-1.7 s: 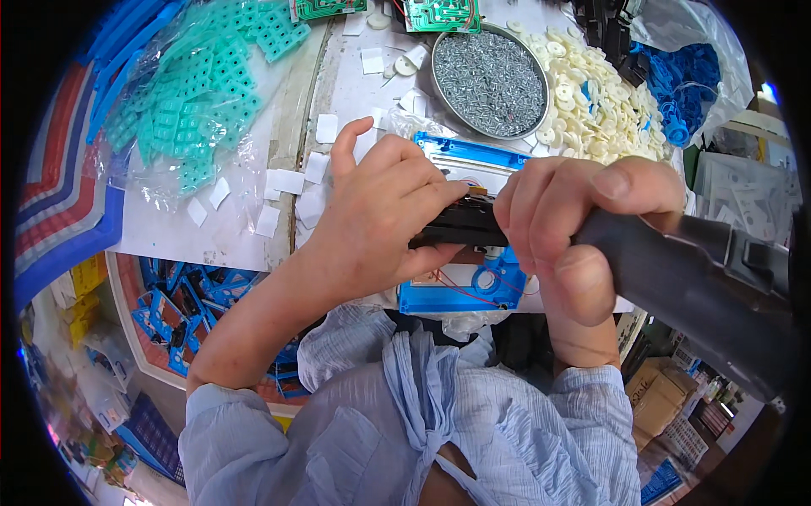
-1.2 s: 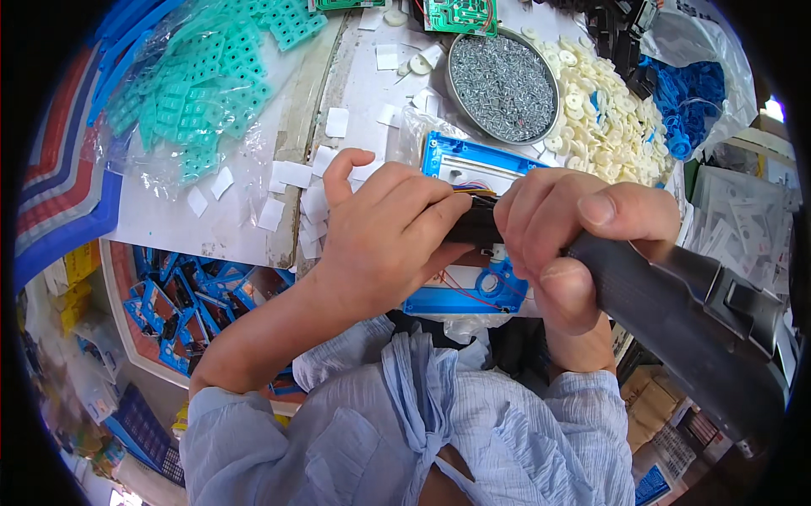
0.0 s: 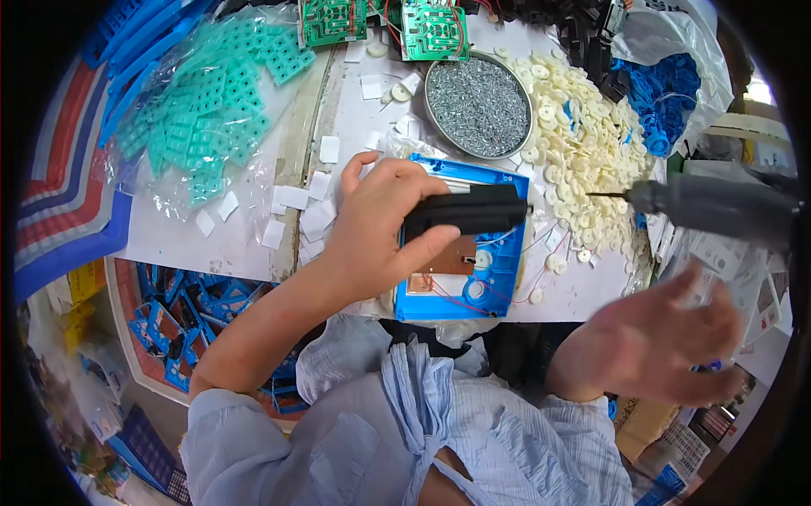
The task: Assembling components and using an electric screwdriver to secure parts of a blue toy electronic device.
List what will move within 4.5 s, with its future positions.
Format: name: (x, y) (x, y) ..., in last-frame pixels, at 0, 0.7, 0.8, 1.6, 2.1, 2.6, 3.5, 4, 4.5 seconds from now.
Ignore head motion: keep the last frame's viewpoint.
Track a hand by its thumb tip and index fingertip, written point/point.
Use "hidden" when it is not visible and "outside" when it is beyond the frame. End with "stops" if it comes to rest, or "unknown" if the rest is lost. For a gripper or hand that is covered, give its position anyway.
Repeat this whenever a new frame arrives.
grey electric screwdriver: (722, 209) (722, 209) (722, 209) (722, 209) (711, 227) (697, 236) (683, 223) (648, 181) (728, 240)
black plastic roller mechanism: (466, 211) (485, 186) (490, 187) (474, 188) (474, 188) (484, 188) (501, 188) (497, 187) (392, 264)
blue toy housing with circuit board: (459, 248) (459, 248) (459, 248) (459, 248) (459, 248) (459, 248) (459, 248) (459, 248) (427, 288)
left hand: (443, 236)/(438, 197) (439, 246)/(452, 184) (439, 246)/(453, 188) (441, 211)/(449, 180) (485, 109)/(479, 103) (501, 179)/(490, 172) (485, 208)/(486, 190) (474, 209)/(479, 190) (369, 303)/(397, 207)
right hand: (601, 285)/(722, 281) (502, 198)/(485, 164) (502, 204)/(487, 164) (518, 204)/(507, 148) (700, 251)/(715, 118) (700, 245)/(711, 145) (655, 198)/(659, 144) (530, 149)/(562, 149) (717, 188)/(753, 174)

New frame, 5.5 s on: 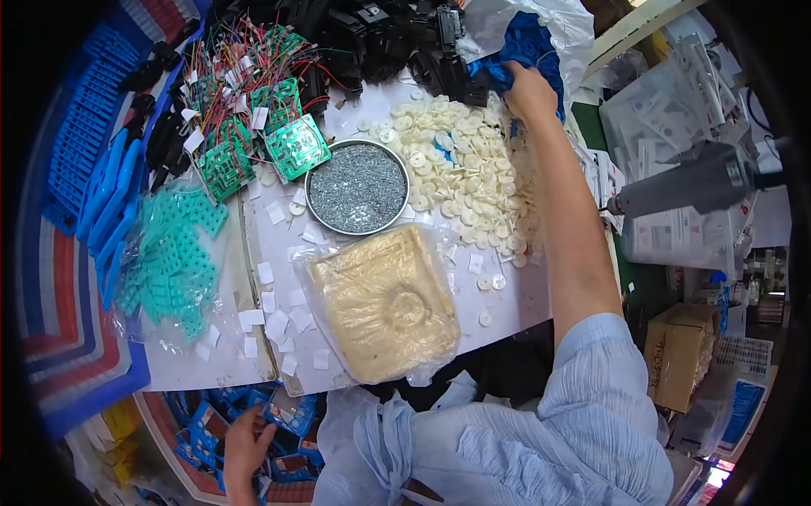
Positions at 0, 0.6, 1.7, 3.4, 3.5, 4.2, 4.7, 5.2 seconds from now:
blue front panel with keypad holes: hidden hidden hidden hidden hidden (282, 278) (214, 244) (283, 307)
white printed faceplate sheet: hidden hidden hidden hidden hidden hidden (669, 224) (346, 309)
left hand: (273, 433)/(260, 415) (381, 307)/(374, 274) (381, 378)/(396, 331) unknown
right hand: (506, 85)/(506, 66) (413, 308)/(375, 276) (409, 296)/(417, 290) (574, 193)/(579, 174) (578, 197)/(579, 175) (656, 198)/(653, 195) (641, 258)/(636, 237) (395, 305)/(371, 277)

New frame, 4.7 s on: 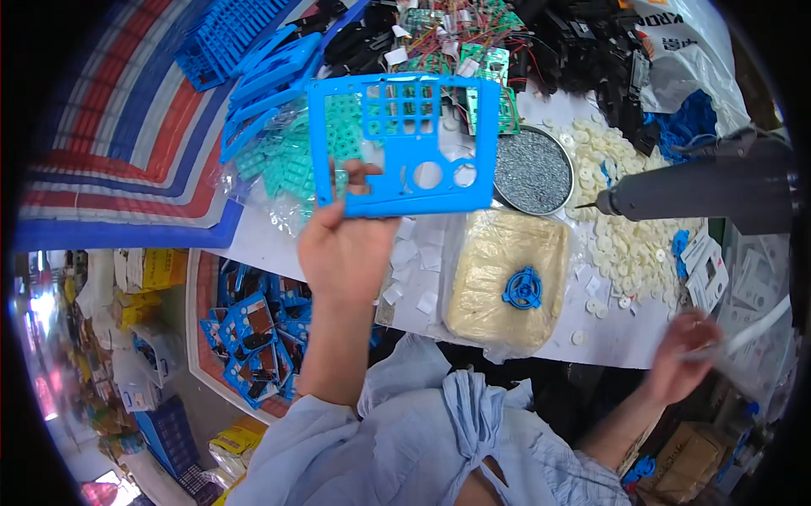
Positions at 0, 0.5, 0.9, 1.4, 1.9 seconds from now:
blue front panel with keypad holes: (403, 145) (448, 232) (488, 265) (495, 272) (493, 280)
white printed faceplate sheet: (748, 335) (507, 262) (417, 266) (444, 277) (445, 290)
left hand: (339, 207)/(330, 159) (416, 282)/(399, 226) (393, 255)/(385, 208) (404, 273)/(392, 199) (415, 279)/(395, 211)
right hand: (716, 354)/(721, 333) (556, 278)/(542, 246) (508, 272)/(494, 230) (485, 306)/(531, 202) (498, 267)/(521, 201)

